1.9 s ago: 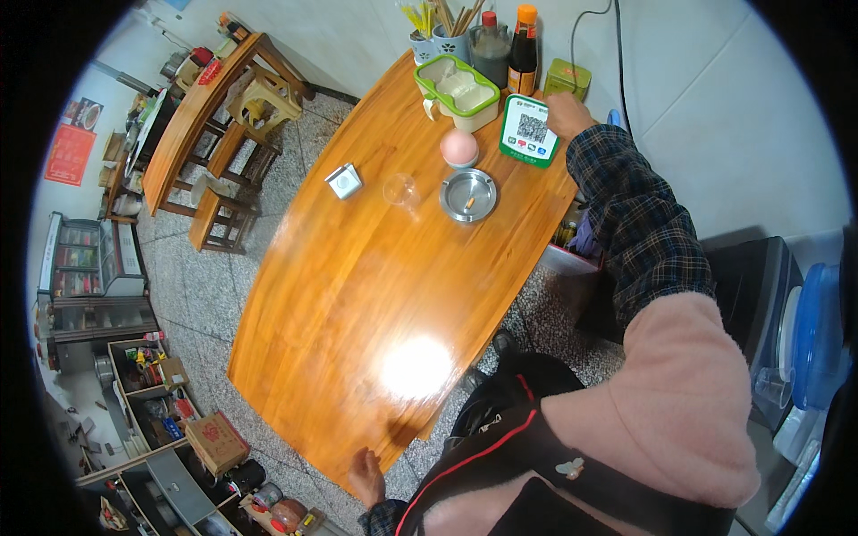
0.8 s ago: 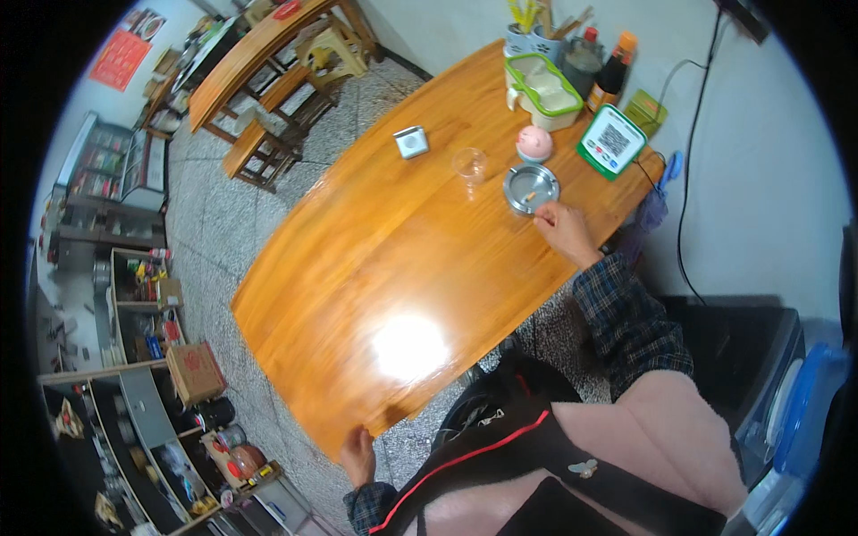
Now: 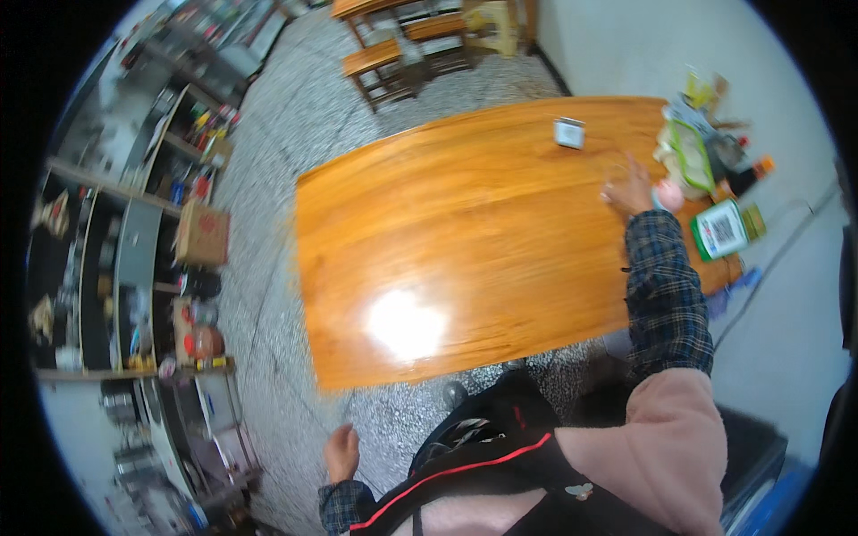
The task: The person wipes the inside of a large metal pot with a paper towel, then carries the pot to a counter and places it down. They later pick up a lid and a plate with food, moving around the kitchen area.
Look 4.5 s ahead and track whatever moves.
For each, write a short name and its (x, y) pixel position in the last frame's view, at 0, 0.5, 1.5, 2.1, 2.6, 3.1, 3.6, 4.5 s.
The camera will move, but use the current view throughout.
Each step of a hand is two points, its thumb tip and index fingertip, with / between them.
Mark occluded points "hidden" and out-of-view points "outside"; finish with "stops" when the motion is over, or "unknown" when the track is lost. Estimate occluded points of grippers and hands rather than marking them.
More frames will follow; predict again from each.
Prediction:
clear plastic cup: (613, 180) (518, 258) hidden hidden hidden hidden hidden hidden
left hand: (353, 433)/(350, 427) (359, 455)/(357, 451) (250, 407)/(252, 402) (210, 303)/(214, 303) (220, 202)/(223, 197) (229, 144)/(231, 143) (244, 83)/(241, 89) (283, 25)/(286, 26)
right hand: (611, 189)/(630, 155) (514, 248)/(514, 223) (340, 315)/(331, 293) (293, 265)/(301, 256) (271, 200)/(281, 194) (273, 110)/(276, 107) (285, 67)/(289, 65) (336, 6)/(339, 5)

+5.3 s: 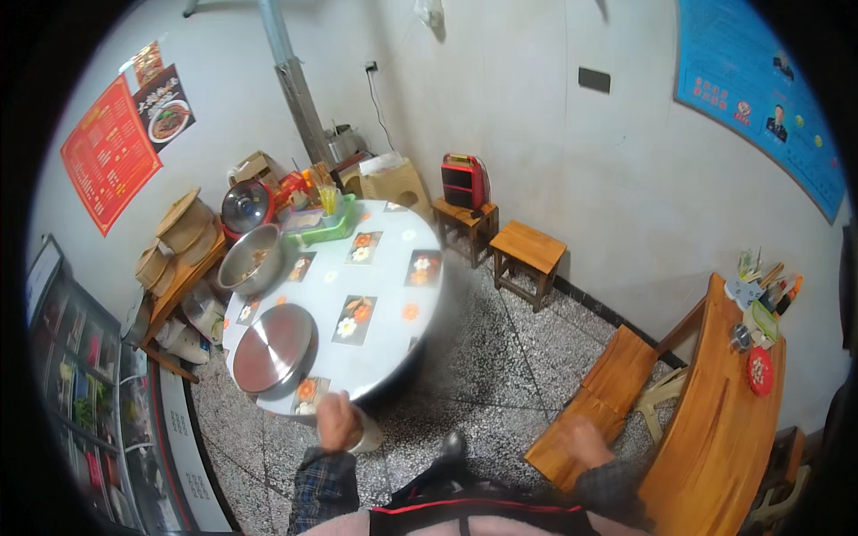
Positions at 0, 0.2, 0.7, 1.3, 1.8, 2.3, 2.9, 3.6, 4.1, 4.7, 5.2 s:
left hand: (351, 401)/(348, 409) (315, 326)/(319, 325) (399, 172)/(397, 176) (435, 81)/(425, 76) (426, 16)/(412, 19) (402, 19)/(402, 19) (404, 17)/(401, 20) (483, 105)/(468, 106) (504, 193)/(493, 198) (414, 317)/(424, 291) (337, 429)/(337, 391)
right hand: (563, 436)/(566, 426) (571, 383)/(574, 376) (591, 290)/(594, 287) (605, 157)/(603, 158) (606, 153)/(610, 163) (610, 152)/(610, 160) (613, 156)/(612, 163) (608, 140)/(611, 147) (557, 143)/(554, 144) (429, 280)/(426, 305) (321, 352)/(322, 380)

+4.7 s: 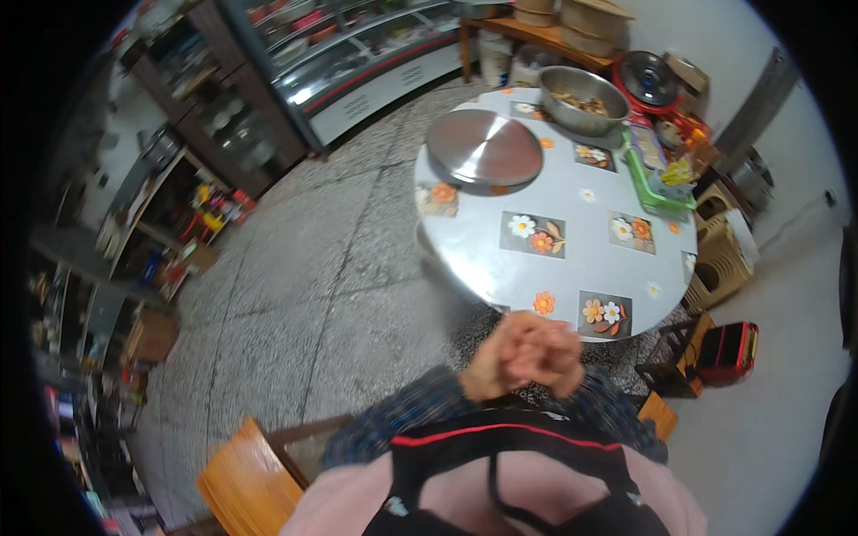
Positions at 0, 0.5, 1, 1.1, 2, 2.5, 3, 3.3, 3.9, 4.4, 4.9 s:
left hand: (520, 318)/(560, 328) (379, 240)/(431, 232) (251, 219)/(274, 190) (233, 220)/(239, 200) (241, 127)/(257, 121) (300, 75)/(317, 76) (404, 20)/(413, 34) (448, 15)/(458, 24) (575, 59)/(581, 63) (649, 68)/(658, 80) (701, 127)/(704, 137)
right hand: (560, 339)/(526, 336) (457, 208)/(426, 215) (256, 211)/(249, 223) (244, 219)/(241, 232) (240, 131)/(233, 123) (291, 75)/(290, 67) (401, 36)/(400, 35) (465, 46)/(468, 44) (568, 47)/(573, 54) (658, 82)/(670, 88) (707, 104)/(711, 114)

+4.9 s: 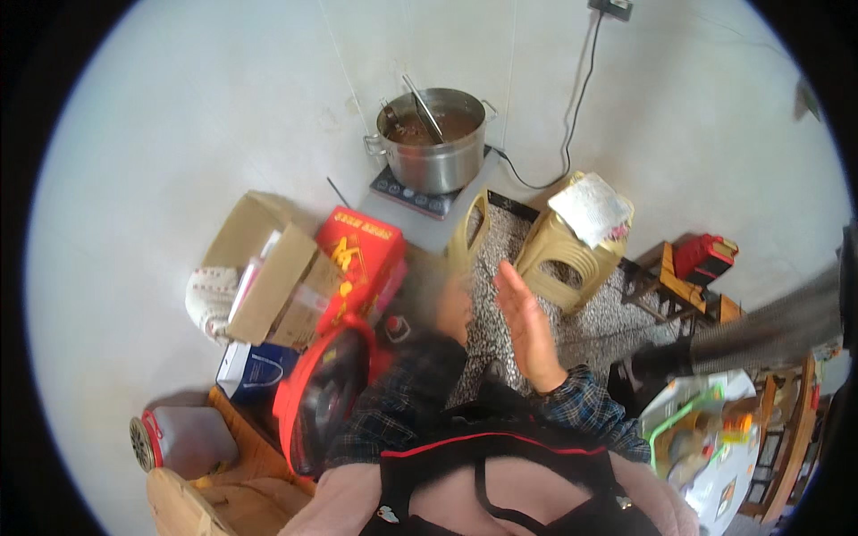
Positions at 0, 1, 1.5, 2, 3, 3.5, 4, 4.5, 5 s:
large divided steel pot with ladles: (432, 139) (432, 139) (432, 142) (431, 140) (428, 131) (451, 121) (495, 186) (581, 352) (577, 522)
left hand: (474, 282)/(486, 274) (347, 177)/(358, 183) (354, 169)/(359, 176) (359, 163)/(367, 165) (353, 182)/(367, 181) (373, 190)/(388, 189) (561, 349)/(548, 330) (679, 455)/(670, 439) (685, 512)/(675, 510)
right hand: (526, 300)/(509, 272) (529, 148)/(532, 149) (504, 121)/(509, 128) (508, 117)/(501, 125) (483, 84)/(479, 93) (474, 62)/(471, 77) (413, 88)/(417, 103) (377, 243)/(394, 254) (355, 524)/(379, 517)

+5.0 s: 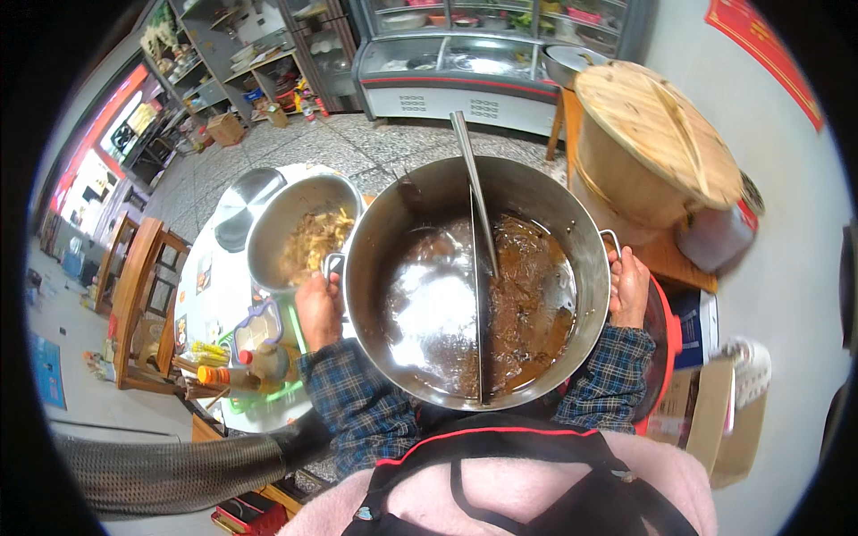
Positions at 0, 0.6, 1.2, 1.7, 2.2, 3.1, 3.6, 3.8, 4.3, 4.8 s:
large divided steel pot with ladles: (476, 283) (441, 155) (389, 101) (336, 96) (284, 105) (216, 124) (193, 134) (188, 136) (177, 138) (177, 133)
left hand: (318, 274)/(333, 279) (323, 160)/(336, 164) (306, 115)/(315, 114) (273, 116)/(280, 113) (233, 118)/(238, 118) (180, 134)/(184, 133) (162, 142)/(164, 143) (158, 144)/(161, 144) (150, 144)/(152, 144) (150, 139)/(152, 139)
right hand: (625, 245)/(613, 257) (544, 111)/(537, 120) (453, 51)/(449, 58) (371, 43)/(370, 48) (307, 54)/(305, 59) (228, 82)/(228, 86) (204, 95)/(204, 98) (198, 98)/(197, 101) (187, 103)/(186, 107) (185, 103)/(184, 106)

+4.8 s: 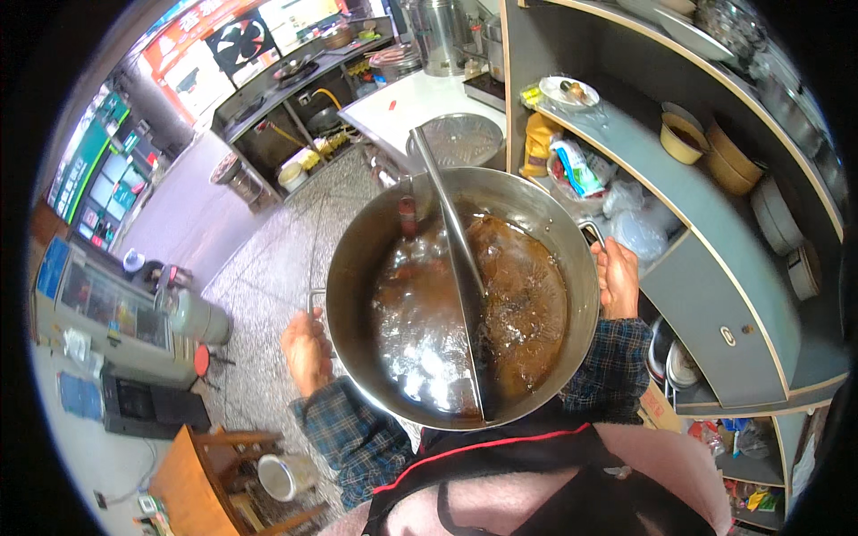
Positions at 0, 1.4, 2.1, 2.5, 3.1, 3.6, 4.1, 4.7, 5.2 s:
large divided steel pot with ladles: (461, 297) (507, 160) (505, 172) (487, 176) (480, 154) (456, 135) (456, 135) (456, 135) hidden
left hand: (303, 312)/(318, 312) (413, 92)/(418, 100) (420, 84)/(425, 90) (409, 85)/(416, 89) (392, 102)/(398, 110) (382, 212)/(380, 218) (434, 224)/(433, 227) (488, 321)/(490, 319) (562, 441)/(565, 438)
right hand: (610, 234)/(597, 248) (547, 135)/(539, 144) (551, 146)/(547, 150) (542, 140)/(532, 141) (536, 132)/(525, 135) (525, 230)/(520, 234) (483, 298)/(483, 303) (461, 398)/(461, 404) (504, 531)/(499, 530)

